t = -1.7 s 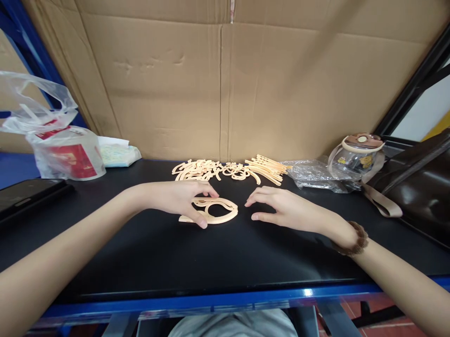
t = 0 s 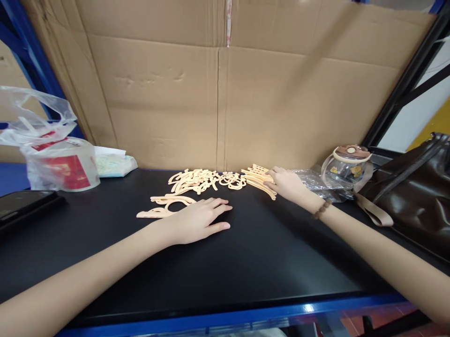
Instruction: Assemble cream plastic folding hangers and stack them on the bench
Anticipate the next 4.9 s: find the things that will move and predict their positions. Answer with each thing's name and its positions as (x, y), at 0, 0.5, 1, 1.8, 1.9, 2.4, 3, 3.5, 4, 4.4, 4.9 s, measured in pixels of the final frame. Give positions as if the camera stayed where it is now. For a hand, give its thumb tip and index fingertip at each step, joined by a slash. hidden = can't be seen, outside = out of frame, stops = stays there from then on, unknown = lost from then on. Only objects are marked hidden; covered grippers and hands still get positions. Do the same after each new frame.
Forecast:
long curved cream hanger arm: hidden (262, 183) (264, 189) (238, 232) (243, 232) stops
long curved cream hanger arm: (262, 187) (262, 188) (264, 193) (238, 238) stops
cream plastic hanger hook: hidden hidden hidden (247, 196) (244, 214) (235, 223) stops
short notched cream hanger extension: hidden hidden hidden hidden hidden hidden (219, 202) (224, 225) (224, 225) (224, 225) (217, 209)
short notched cream hanger extension: hidden hidden hidden hidden hidden hidden hidden hidden (221, 170) (260, 198) (253, 214)
left hand: (230, 225)/(233, 209) (229, 226)/(233, 210) (229, 225)/(233, 210) (243, 202)/(239, 204) (240, 218)/(236, 221) (206, 180)/(193, 182) (214, 200)/(199, 226) (224, 184)/(213, 189) (227, 183)/(218, 191) (245, 216)/(226, 221) (223, 212)/(207, 218)
right hand: (266, 181)/(269, 178) (272, 181)/(277, 189) (277, 198)/(280, 204) (254, 232)/(268, 232) (254, 219)/(265, 222) (252, 219)/(255, 220) (247, 216)/(243, 198) (246, 222)/(244, 222) (251, 206)/(252, 208) (256, 188)/(260, 203) (247, 218)/(246, 214)

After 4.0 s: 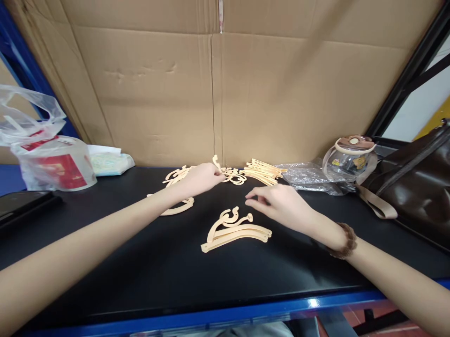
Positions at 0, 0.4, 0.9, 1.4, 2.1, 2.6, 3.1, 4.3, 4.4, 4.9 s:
long curved cream hanger arm: (240, 228) (240, 228) (240, 228) (240, 228) (244, 223) (231, 223) (233, 217) (220, 219) stops
cream plastic hanger hook: (233, 222) (233, 222) (233, 222) (243, 190) (247, 180) (254, 174) (251, 181) (237, 199) (238, 199) (241, 197)
short notched cream hanger extension: (221, 220) (221, 220) (214, 206) (212, 212) hidden hidden (220, 207) stops
short notched cream hanger extension: (217, 166) (257, 193) (250, 210) stops
left hand: (224, 179)/(215, 187) (242, 212)/(222, 217) (220, 208)/(204, 214) (223, 210)/(210, 210) (240, 224)/(242, 222) (234, 221)/(240, 222) (242, 219)/(241, 225) (250, 219)/(239, 231) (252, 221)/(243, 230) (251, 221)/(244, 222)
right hand: (248, 201)/(249, 204) (252, 183)/(258, 198) (244, 214)/(243, 210) (251, 198)/(250, 203) (254, 186)/(253, 195) (256, 186)/(252, 189) (253, 195)/(251, 179) (244, 211)/(235, 193) (244, 214)/(235, 194) (242, 212)/(236, 189)

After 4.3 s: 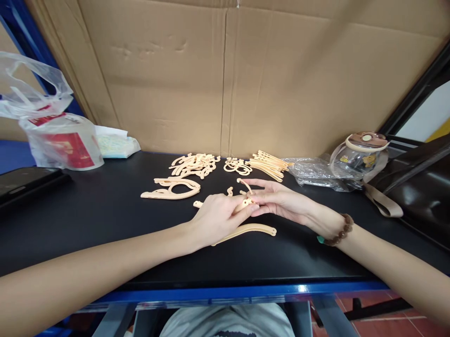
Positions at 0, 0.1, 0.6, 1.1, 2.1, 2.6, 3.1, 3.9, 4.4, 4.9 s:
long curved cream hanger arm: (226, 205) (227, 205) (223, 205) (215, 194) (212, 211) (211, 213) (212, 208) (215, 202) (217, 207) (218, 210)
long curved cream hanger arm: (243, 229) (243, 229) (243, 229) (243, 229) (269, 223) (266, 218) (268, 235) (268, 202) (269, 205) (266, 210)
cream plastic hanger hook: (245, 186) (246, 187) (249, 185) (238, 166) (236, 175) (233, 177) (235, 171) (242, 172) (249, 174) (244, 179)
left hand: (257, 206)/(244, 218) (258, 209)/(248, 217) (257, 209)/(249, 210) (237, 183)/(236, 188) (239, 190)/(238, 195) (240, 190)/(240, 195) (240, 186)/(240, 190) (245, 183)/(246, 190) (247, 193)/(249, 197) (245, 199)/(245, 203)
right hand: (251, 199)/(242, 181) (251, 201)/(242, 182) (250, 199)/(244, 177) (253, 196)/(250, 192) (253, 212)/(252, 223) (253, 205)/(245, 212) (243, 209)/(248, 208) (252, 198)/(257, 208) (252, 205)/(260, 217) (246, 208)/(260, 220)

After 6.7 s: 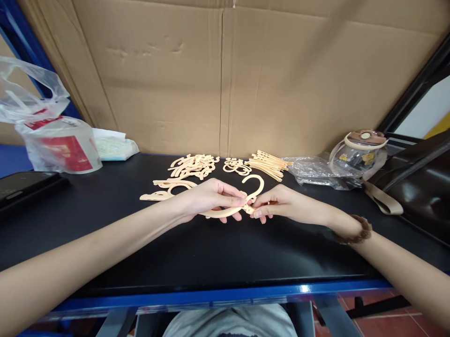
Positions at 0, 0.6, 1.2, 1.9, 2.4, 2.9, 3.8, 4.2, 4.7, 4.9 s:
long curved cream hanger arm: (221, 213) (221, 207) (241, 181) (260, 184) (260, 190) (258, 192) (254, 199) (255, 199) (250, 191) (247, 189)
long curved cream hanger arm: (271, 208) (268, 206) (278, 168) (308, 190) (316, 198) (316, 200) (309, 198) (313, 180) (283, 180) (282, 176)
cream plastic hanger hook: (255, 184) (253, 179) (260, 157) (293, 162) (286, 165) (284, 167) (275, 183) (265, 181) (260, 178) (258, 180)
short notched cream hanger extension: (211, 209) (211, 209) (211, 209) (221, 197) (220, 196) (226, 194) (225, 206) (225, 208) (219, 192) (214, 186)
left hand: (249, 202)/(251, 208) (245, 198)/(248, 201) (233, 183)/(235, 189) (238, 198)/(230, 191) (231, 201)/(227, 193) (232, 195)/(228, 199) (247, 204)/(223, 217) (245, 204)/(231, 215) (237, 194)/(233, 196) (224, 188)/(225, 190)
right hand: (253, 215)/(257, 225) (248, 205)/(252, 216) (265, 173)/(266, 169) (257, 188)/(247, 182) (256, 192)/(247, 194) (253, 195)/(246, 198) (252, 203)/(241, 204) (248, 202)/(240, 202) (250, 199)/(253, 199) (259, 192)/(265, 196)

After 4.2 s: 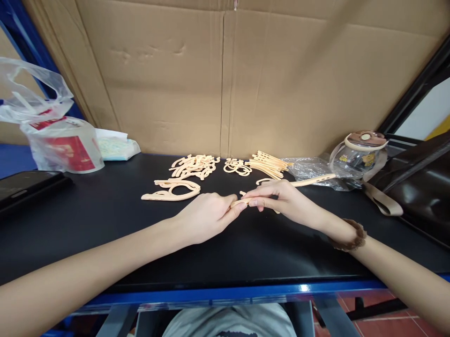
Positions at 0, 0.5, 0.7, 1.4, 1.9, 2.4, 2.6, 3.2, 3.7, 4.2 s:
long curved cream hanger arm: (255, 199) (250, 192) (247, 190) (239, 195) (231, 201) (222, 208) (219, 212) (220, 230) (211, 213) (207, 195)
long curved cream hanger arm: (311, 181) (282, 180) (281, 176) (280, 177) (267, 196) (255, 213) (253, 220) (262, 232) (270, 230) (258, 224)
cream plastic hanger hook: (265, 182) (260, 178) (257, 181) (248, 188) (242, 192) (235, 201) (234, 206) (235, 218) (224, 210) (223, 193)
short notched cream hanger extension: (225, 208) (219, 192) (214, 186) (222, 190) (224, 194) (224, 197) (223, 200) (219, 202) (216, 204) (211, 184)
short notched cream hanger extension: (260, 201) (260, 201) (260, 201) (260, 201) (260, 201) (260, 201) (260, 201) (264, 202) (261, 199) (271, 188)
left hand: (245, 204)/(231, 216) (237, 195)/(233, 196) (225, 188)/(226, 191) (227, 201)/(237, 188) (224, 198)/(228, 202) (217, 197)/(223, 202) (214, 198)/(229, 204) (232, 211)/(252, 207) (286, 237)/(274, 224) (272, 236)/(270, 229)
right hand: (248, 203)/(240, 203) (249, 199)/(253, 200) (258, 193)/(265, 196) (263, 186)/(262, 188) (256, 191)/(258, 185) (249, 223)/(246, 209) (245, 236)/(240, 215) (254, 199)/(254, 193) (264, 185)/(264, 189) (267, 189)/(268, 192)

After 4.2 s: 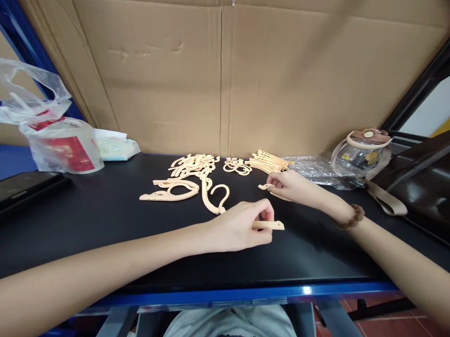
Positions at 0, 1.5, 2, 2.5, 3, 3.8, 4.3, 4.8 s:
long curved cream hanger arm: (205, 195) (200, 193) (199, 193) (198, 193) (193, 195) (207, 219) (213, 219) (215, 221)
long curved cream hanger arm: (257, 225) (245, 209) (246, 207) (248, 216) (250, 222) (255, 229) (260, 235) (268, 229)
cream plastic hanger hook: (221, 193) (213, 189) (213, 189) (214, 187) (216, 188) (236, 205) (238, 207) (240, 210)
short notched cream hanger extension: (209, 184) (205, 180) (205, 180) (200, 181) (194, 183) (209, 213) (216, 213) (218, 212)
short notched cream hanger extension: (271, 187) (276, 198) (281, 203) (286, 217) (300, 228) (287, 208) (279, 205) (274, 213)
left hand: (271, 236)/(269, 229) (270, 212)/(252, 212) (269, 210)/(252, 210) (271, 221)/(259, 220) (273, 231)/(262, 229) (267, 233)/(275, 229) (271, 242)/(279, 233) (274, 246)/(279, 214)
right hand: (267, 188)/(268, 191) (270, 205)/(275, 202) (271, 212)/(268, 204) (277, 226)/(268, 216) (280, 244)/(264, 227) (293, 207)/(287, 207) (281, 200)/(275, 192) (276, 219)/(265, 209)

